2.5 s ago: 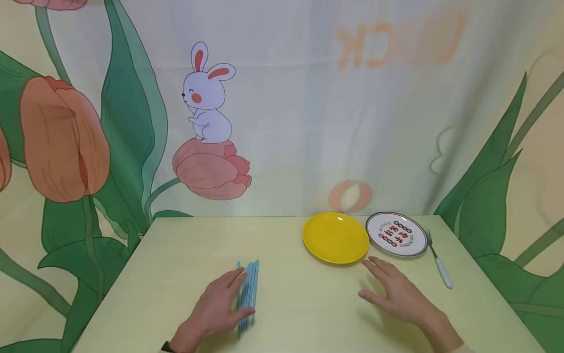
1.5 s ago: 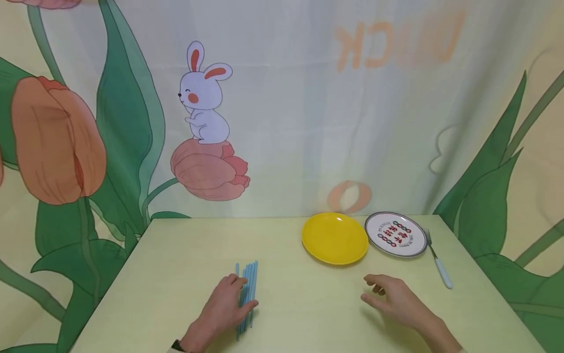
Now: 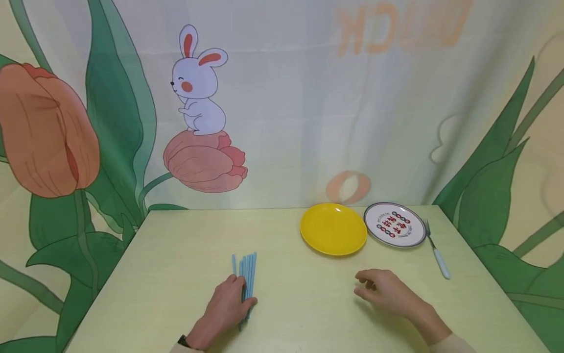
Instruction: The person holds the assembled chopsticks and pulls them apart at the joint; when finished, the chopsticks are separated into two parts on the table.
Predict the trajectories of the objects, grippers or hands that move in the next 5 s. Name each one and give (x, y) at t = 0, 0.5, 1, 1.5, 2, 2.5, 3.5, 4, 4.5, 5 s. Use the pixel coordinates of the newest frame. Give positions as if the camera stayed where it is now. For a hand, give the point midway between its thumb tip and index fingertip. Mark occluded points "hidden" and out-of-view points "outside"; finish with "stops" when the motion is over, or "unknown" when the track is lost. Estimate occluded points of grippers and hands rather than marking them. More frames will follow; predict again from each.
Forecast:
light blue chopstick tip half: (249, 301) (247, 295) (249, 291) (252, 287) (261, 283) (271, 284) (282, 283) (284, 285) (248, 267) (269, 275)
light blue chopstick handle half: (254, 268) (256, 268) (259, 266) (269, 267) (284, 271) (296, 278) (305, 282) (306, 284) (345, 269) (338, 277)
left hand: (255, 285) (249, 282) (248, 282) (252, 280) (258, 277) (265, 277) (278, 276) (281, 276) (252, 262) (270, 269)
right hand: (349, 276) (342, 275) (338, 273) (330, 269) (318, 266) (310, 267) (303, 276) (307, 275) (339, 262) (334, 269)

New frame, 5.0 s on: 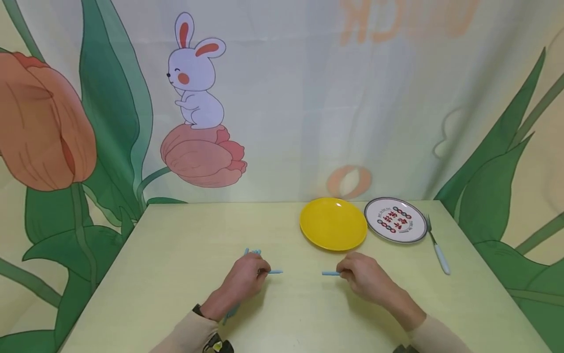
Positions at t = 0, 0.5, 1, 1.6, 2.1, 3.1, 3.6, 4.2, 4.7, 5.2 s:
light blue chopstick tip half: (269, 272) (273, 273) (278, 275) (281, 278) stops
light blue chopstick handle half: (338, 274) (338, 280) (337, 288) (338, 298) (338, 307) (337, 315) (337, 317) stops
left hand: (270, 265) (274, 266) (277, 268) (280, 269) (281, 269) (282, 270) (282, 270) (280, 270) (275, 269) (272, 274)
right hand: (335, 266) (334, 272) (334, 279) (335, 289) (335, 295) (334, 304) stops

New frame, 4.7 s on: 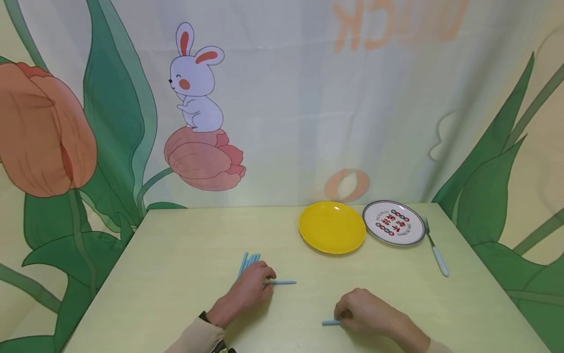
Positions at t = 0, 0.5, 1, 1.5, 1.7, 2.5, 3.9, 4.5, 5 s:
left hand: (274, 273) (271, 277) (267, 280) (263, 281) (262, 282) (255, 283) (247, 285) stops

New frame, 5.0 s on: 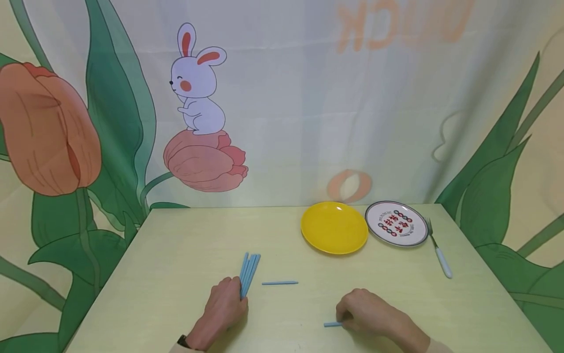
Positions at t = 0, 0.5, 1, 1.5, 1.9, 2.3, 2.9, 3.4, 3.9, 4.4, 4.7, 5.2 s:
light blue chopstick tip half: hidden hidden hidden (245, 287) (246, 284) (249, 284) (253, 283) (261, 282) (265, 284) (274, 285) (277, 287) (283, 290)
light blue chopstick handle half: (255, 268) (251, 266) (252, 266) (257, 263) (260, 262) (265, 261) (273, 264) (282, 267) (288, 269) (298, 275) (302, 278) (307, 284)
left hand: (246, 286) (244, 286) (243, 285) (245, 282) (246, 278) (250, 277) (254, 278) (260, 278) (265, 278) (272, 280) (274, 281) (278, 283)
right hand: (336, 313) (336, 314) (335, 313) (334, 303) (335, 295) (333, 290) (329, 283) (324, 278) (319, 274) (315, 273) (312, 274) (308, 276)

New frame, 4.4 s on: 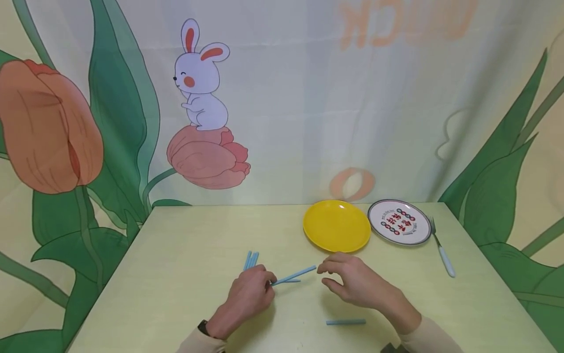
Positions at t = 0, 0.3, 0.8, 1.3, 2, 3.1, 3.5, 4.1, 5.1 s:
light blue chopstick tip half: (276, 282) (279, 284) (285, 288) (288, 289) (290, 290) (293, 286) (249, 268) (270, 279) (274, 278)
light blue chopstick handle half: (300, 273) (304, 275) (309, 282) (313, 285) (313, 286) (314, 284) (353, 267) (343, 280) (344, 287)
left hand: (274, 277) (276, 278) (280, 281) (284, 282) (286, 283) (288, 278) (254, 262) (274, 272) (275, 272)
right hand: (318, 270) (315, 271) (311, 273) (309, 275) (309, 280) (314, 275) (346, 262) (339, 272) (339, 280)

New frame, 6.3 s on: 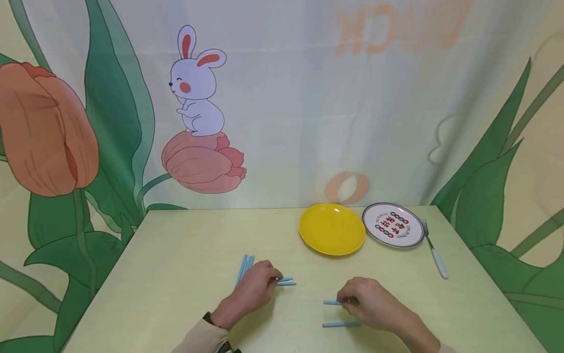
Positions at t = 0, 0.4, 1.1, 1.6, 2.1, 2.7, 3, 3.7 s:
light blue chopstick tip half: (278, 279) (282, 282) (284, 283) stops
light blue chopstick handle half: (339, 303) (340, 309) (339, 315) (339, 316) stops
right hand: (335, 294) (336, 300) (336, 305) stops

